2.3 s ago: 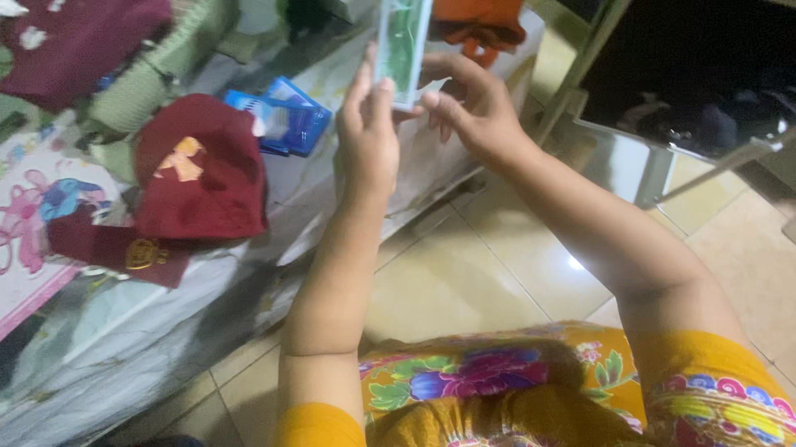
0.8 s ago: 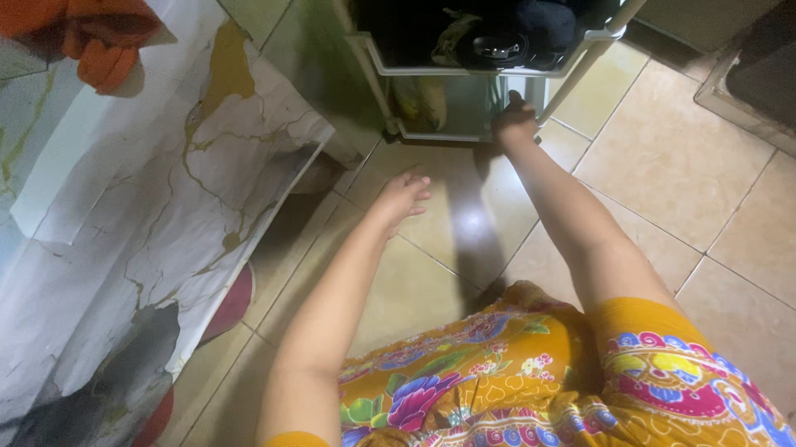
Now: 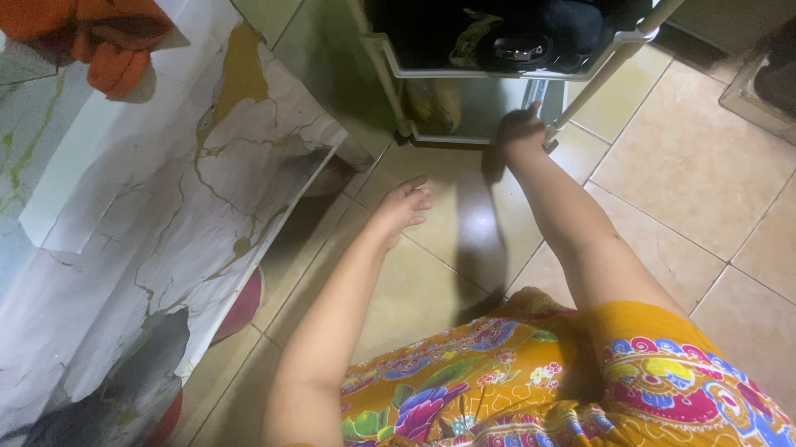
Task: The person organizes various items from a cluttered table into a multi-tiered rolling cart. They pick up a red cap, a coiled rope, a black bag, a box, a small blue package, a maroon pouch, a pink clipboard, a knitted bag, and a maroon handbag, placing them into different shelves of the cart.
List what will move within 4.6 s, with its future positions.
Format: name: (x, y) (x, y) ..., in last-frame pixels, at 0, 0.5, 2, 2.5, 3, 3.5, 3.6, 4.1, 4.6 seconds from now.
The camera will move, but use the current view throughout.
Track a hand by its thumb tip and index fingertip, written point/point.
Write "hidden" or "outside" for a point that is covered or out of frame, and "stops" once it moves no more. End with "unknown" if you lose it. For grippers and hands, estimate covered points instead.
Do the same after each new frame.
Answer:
clear case with green contents: (535, 97) (529, 95) hidden (524, 65) stops
black fuzzy bundle: hidden hidden outside outside outside (442, 134) (466, 127) (509, 81) (482, 74)
left hand: (426, 192)/(424, 179) (423, 193)/(424, 181) outside outside outside (369, 165)/(367, 131) (392, 170)/(391, 138) (411, 179)/(413, 148) (405, 172)/(400, 139)
right hand: (513, 120)/(518, 116) (515, 132)/(519, 124) outside unknown

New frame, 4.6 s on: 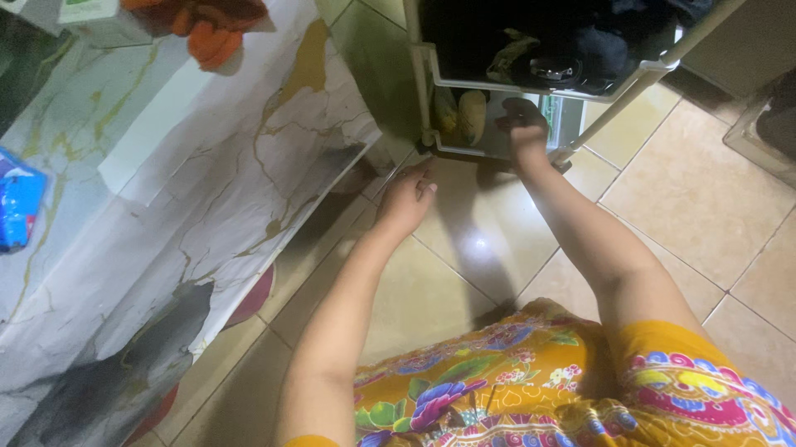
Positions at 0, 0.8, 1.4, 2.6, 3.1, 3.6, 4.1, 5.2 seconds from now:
black printed box: hidden hidden outside (311, 209) (464, 218) (553, 172) (555, 122) (523, 74)
left hand: (432, 187)/(431, 157) (81, 155)/(25, 115) (29, 140)/outside (227, 204)/(290, 170) (441, 197)/(473, 191) (498, 184)/(498, 183) (478, 195)/(477, 187) (410, 163)/(414, 145)
right hand: (510, 111)/(505, 101) (202, 146)/(167, 142) (60, 29)/(54, 11) (370, 263)/(364, 266) (497, 241)/(489, 226) (567, 191)/(559, 180) (562, 130)/(561, 117) (476, 160)/(460, 152)

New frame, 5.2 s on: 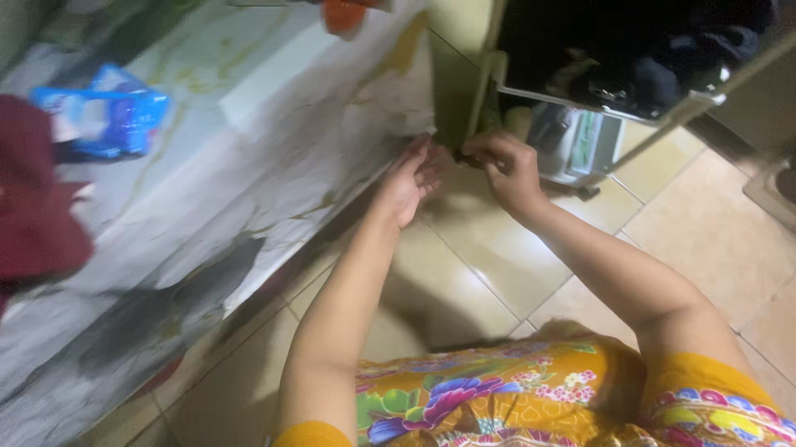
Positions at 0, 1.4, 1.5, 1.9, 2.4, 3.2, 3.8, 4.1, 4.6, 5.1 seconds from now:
white carton box: hidden hidden hidden outside outside (509, 212) (552, 190) (551, 167) (553, 159) (563, 155)
left hand: (421, 153)/(426, 139) (146, 64)/(92, 18) (137, 59)/(80, 12) (130, 55)/(73, 10) (99, 60)/(30, 14) (496, 215)/(490, 171) (500, 214)/(493, 186) (490, 211)/(486, 185) (482, 208)/(481, 189) (481, 210)/(479, 190)

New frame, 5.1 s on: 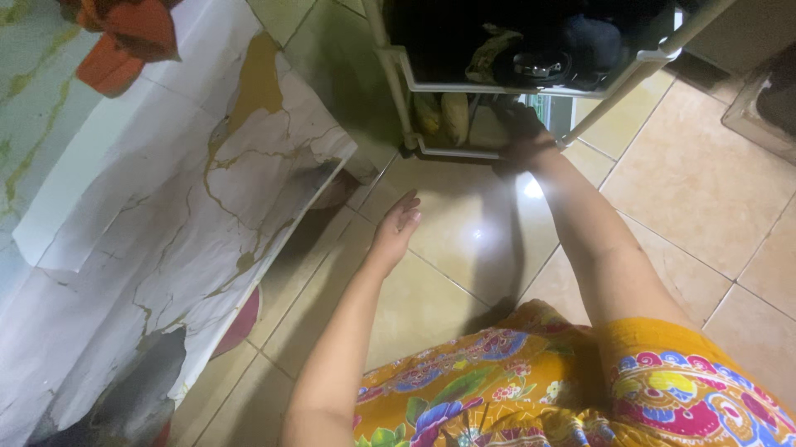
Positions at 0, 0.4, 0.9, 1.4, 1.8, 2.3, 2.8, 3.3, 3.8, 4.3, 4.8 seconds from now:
blue sachet packets: outside outside outside outside outside outside (47, 209) (336, 185) (426, 184) (412, 182) (408, 194)
left hand: (417, 216)/(412, 191) (415, 216)/(410, 190) (416, 214)/(410, 188) (371, 213)/(353, 179) (62, 323)/outside outside outside (305, 228)/(351, 197) (388, 176)/(415, 161) (400, 182)/(391, 145) (393, 185)/(402, 157)
right hand: (493, 158)/(500, 103) (488, 150)/(502, 102) (482, 159)/(484, 123) (393, 224)/(366, 204) (176, 291)/(103, 289) outside (49, 256)/outside (343, 253)/(334, 184) (428, 236)/(450, 159) (421, 225)/(459, 152) (421, 215)/(428, 167)

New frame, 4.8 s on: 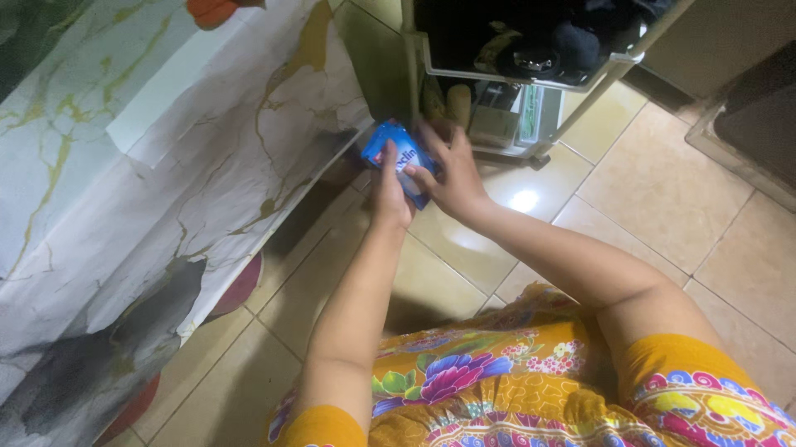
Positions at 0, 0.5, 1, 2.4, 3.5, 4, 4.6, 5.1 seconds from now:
blue sachet packets: (399, 158) (437, 170) (506, 129) (482, 90) stops
red cap with emblem: hidden hidden hidden hidden outside (155, 244) (397, 141) (446, 166)
left hand: (388, 145)/(397, 129) (415, 158)/(416, 150) (416, 168)/(413, 156) (405, 167)/(404, 153) outside outside (318, 197)/(334, 171) (355, 178)/(359, 173)
right hand: (410, 172)/(421, 127) (448, 179)/(443, 165) (503, 142)/(506, 129) (452, 153)/(441, 141) (204, 253)/(175, 257) (242, 217)/(209, 73) (448, 118)/(432, 94) (481, 143)/(470, 126)

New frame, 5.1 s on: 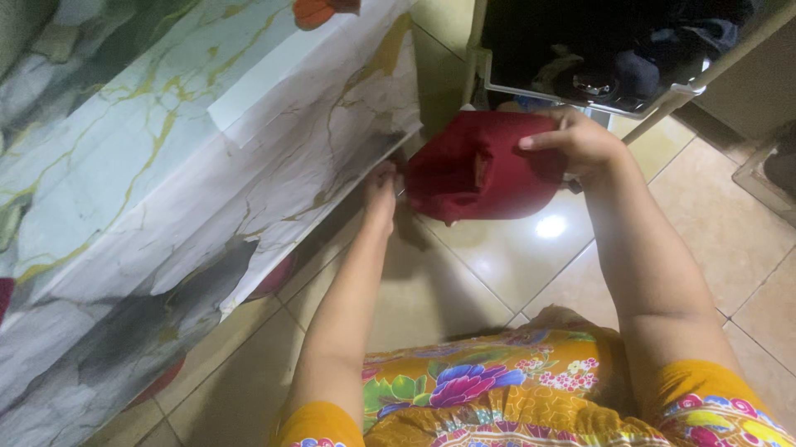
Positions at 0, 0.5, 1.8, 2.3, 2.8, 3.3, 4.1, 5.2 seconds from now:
red cap with emblem: (483, 166) (461, 174) (494, 169) (549, 166) (581, 140) (596, 124) (564, 110) (564, 110)
maroon school tie: (5, 298) hidden hidden hidden hidden hidden hidden (11, 320)
left hand: (390, 166)/(394, 163) (420, 160)/(450, 160) (460, 186)/(462, 165) (464, 201)/(459, 183) (463, 195)/(462, 181) (457, 199)/(456, 184) (450, 192)/(448, 176) outside
right hand: (528, 144)/(517, 127) (510, 181)/(496, 162) (527, 158)/(503, 163) (564, 176)/(562, 156) (582, 166)/(585, 146) (608, 105)/(601, 97) (547, 144)/(569, 129) (174, 232)/(114, 212)

